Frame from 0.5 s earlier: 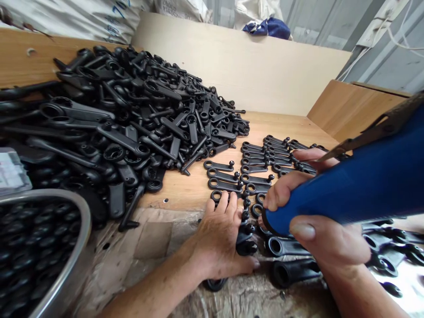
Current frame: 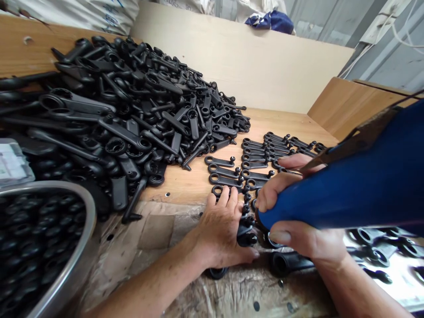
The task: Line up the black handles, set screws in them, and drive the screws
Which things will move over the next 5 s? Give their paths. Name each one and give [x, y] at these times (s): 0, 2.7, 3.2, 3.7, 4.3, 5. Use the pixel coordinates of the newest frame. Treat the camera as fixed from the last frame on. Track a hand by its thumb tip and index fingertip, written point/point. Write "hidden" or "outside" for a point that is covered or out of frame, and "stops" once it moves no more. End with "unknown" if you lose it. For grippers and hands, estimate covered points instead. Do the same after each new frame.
bunch of black crank handles: [237, 231] [249, 294] hidden hidden hidden hidden
bunch of black crank handles: [288, 252] [288, 252] [288, 252] [291, 236] [285, 237] [285, 237]
left hand: [260, 255]/[245, 196] [259, 302]/[257, 247] unknown

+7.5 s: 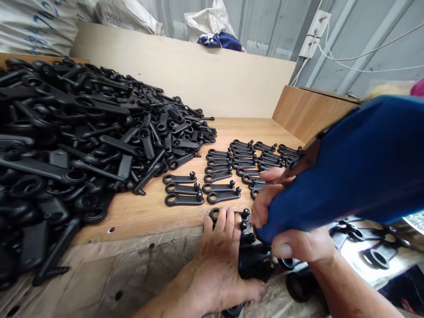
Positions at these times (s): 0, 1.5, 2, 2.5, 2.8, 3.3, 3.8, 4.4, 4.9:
blue electric screwdriver: hidden [337, 175] [339, 175] [326, 183] [336, 169] [331, 165] [331, 163] [333, 166] [336, 163]
left hand: [267, 292]/[249, 219] [267, 287]/[240, 216] [268, 286]/[241, 216] [266, 290]/[241, 218] [264, 287]/[243, 219] [264, 288]/[242, 219] [262, 289]/[248, 227] [263, 288]/[249, 220] [262, 287]/[248, 221]

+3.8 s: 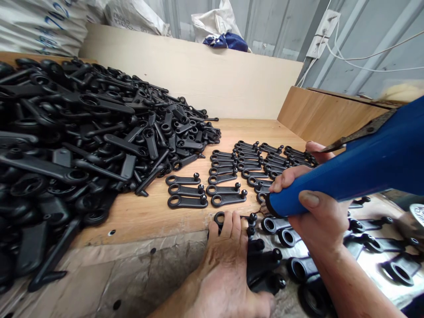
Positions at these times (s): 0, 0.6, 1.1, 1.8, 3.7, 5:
blue electric screwdriver: [361, 166] [363, 169] [365, 167] outside hidden hidden
left hand: [271, 303]/[254, 232] [273, 302]/[256, 225] [272, 301]/[254, 226] [274, 299]/[247, 229] stops
right hand: [296, 188]/[305, 165] [277, 197]/[288, 163] [263, 209]/[279, 180] [385, 246]/[321, 157] unknown

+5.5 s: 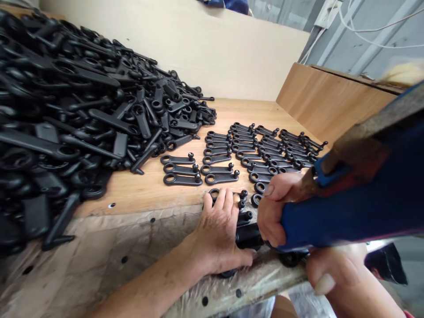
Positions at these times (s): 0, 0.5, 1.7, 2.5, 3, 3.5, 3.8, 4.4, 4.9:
blue electric screwdriver: hidden outside outside outside outside outside outside outside [418, 165]
bunch of black crank handles: [241, 230] [245, 271] hidden hidden hidden hidden hidden hidden hidden
three black crank handles: [181, 170] [181, 170] [181, 170] [182, 183] [181, 225] [205, 246] [204, 250] stops
two black crank handles: [221, 174] [221, 174] [221, 174] [221, 174] [221, 174] [221, 174] [221, 174] [221, 177] [206, 199]
left hand: [254, 257]/[241, 205] [247, 297]/[238, 255] [200, 255]/[196, 234] [194, 196]/[181, 174] [192, 244]/[180, 204] [219, 275]/[200, 219] [222, 214]/[208, 187] [218, 186]/[222, 180] [198, 210]/[207, 200]

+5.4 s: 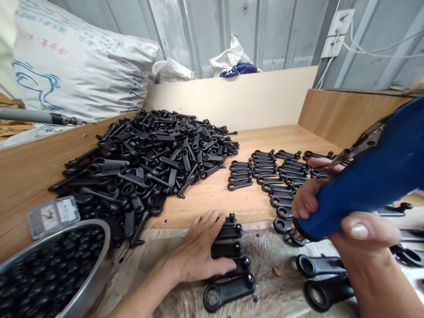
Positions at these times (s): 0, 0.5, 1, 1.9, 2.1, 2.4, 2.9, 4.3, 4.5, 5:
blue electric screwdriver: [371, 172] [305, 150] [258, 177] [263, 174] [262, 176] [271, 177] [262, 165] [257, 169] [255, 170] [258, 188]
three black crank handles: [229, 268] [235, 268] [242, 267] [240, 265] [238, 263] [238, 262] [241, 265] [237, 263] stops
two black crank handles: [227, 226] [219, 224] [223, 224] [221, 222] [219, 222] [218, 224] [218, 224] stops
left hand: [228, 262]/[227, 220] [244, 307]/[231, 224] [228, 245]/[238, 229] [229, 243]/[234, 225] [243, 274]/[234, 226] [242, 275]/[235, 227] [231, 248]/[236, 227] [247, 290]/[236, 226] [230, 247]/[235, 226] [249, 296]/[234, 226]
right hand: [347, 222]/[315, 162] [254, 192]/[267, 151] [236, 199]/[243, 179] [230, 201]/[243, 169] [226, 204]/[241, 171] [227, 213]/[245, 176] [233, 185]/[246, 157] [226, 192]/[238, 170] [221, 196]/[234, 172] [237, 202]/[248, 166]

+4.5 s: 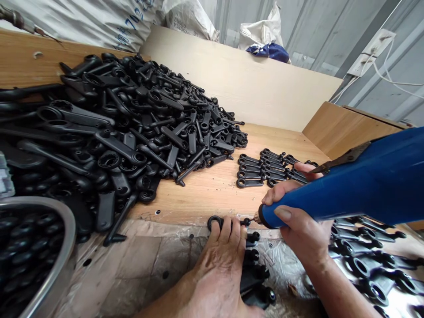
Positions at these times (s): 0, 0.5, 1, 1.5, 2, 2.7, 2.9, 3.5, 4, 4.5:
blue electric screwdriver: [354, 184] [391, 219] [363, 231] [358, 239] [354, 238] [354, 242] [348, 240] [406, 239] [389, 237] [382, 237]
left hand: [239, 254]/[243, 228] outside/[245, 230] stops
right hand: [275, 204]/[289, 174] [339, 230]/[339, 175] [361, 263]/[334, 181] [375, 277]/[344, 183] [369, 271]/[340, 184] [341, 273]/[331, 191] [327, 273]/[322, 196] outside/[367, 183] [401, 276]/[349, 183] [390, 295]/[343, 190]

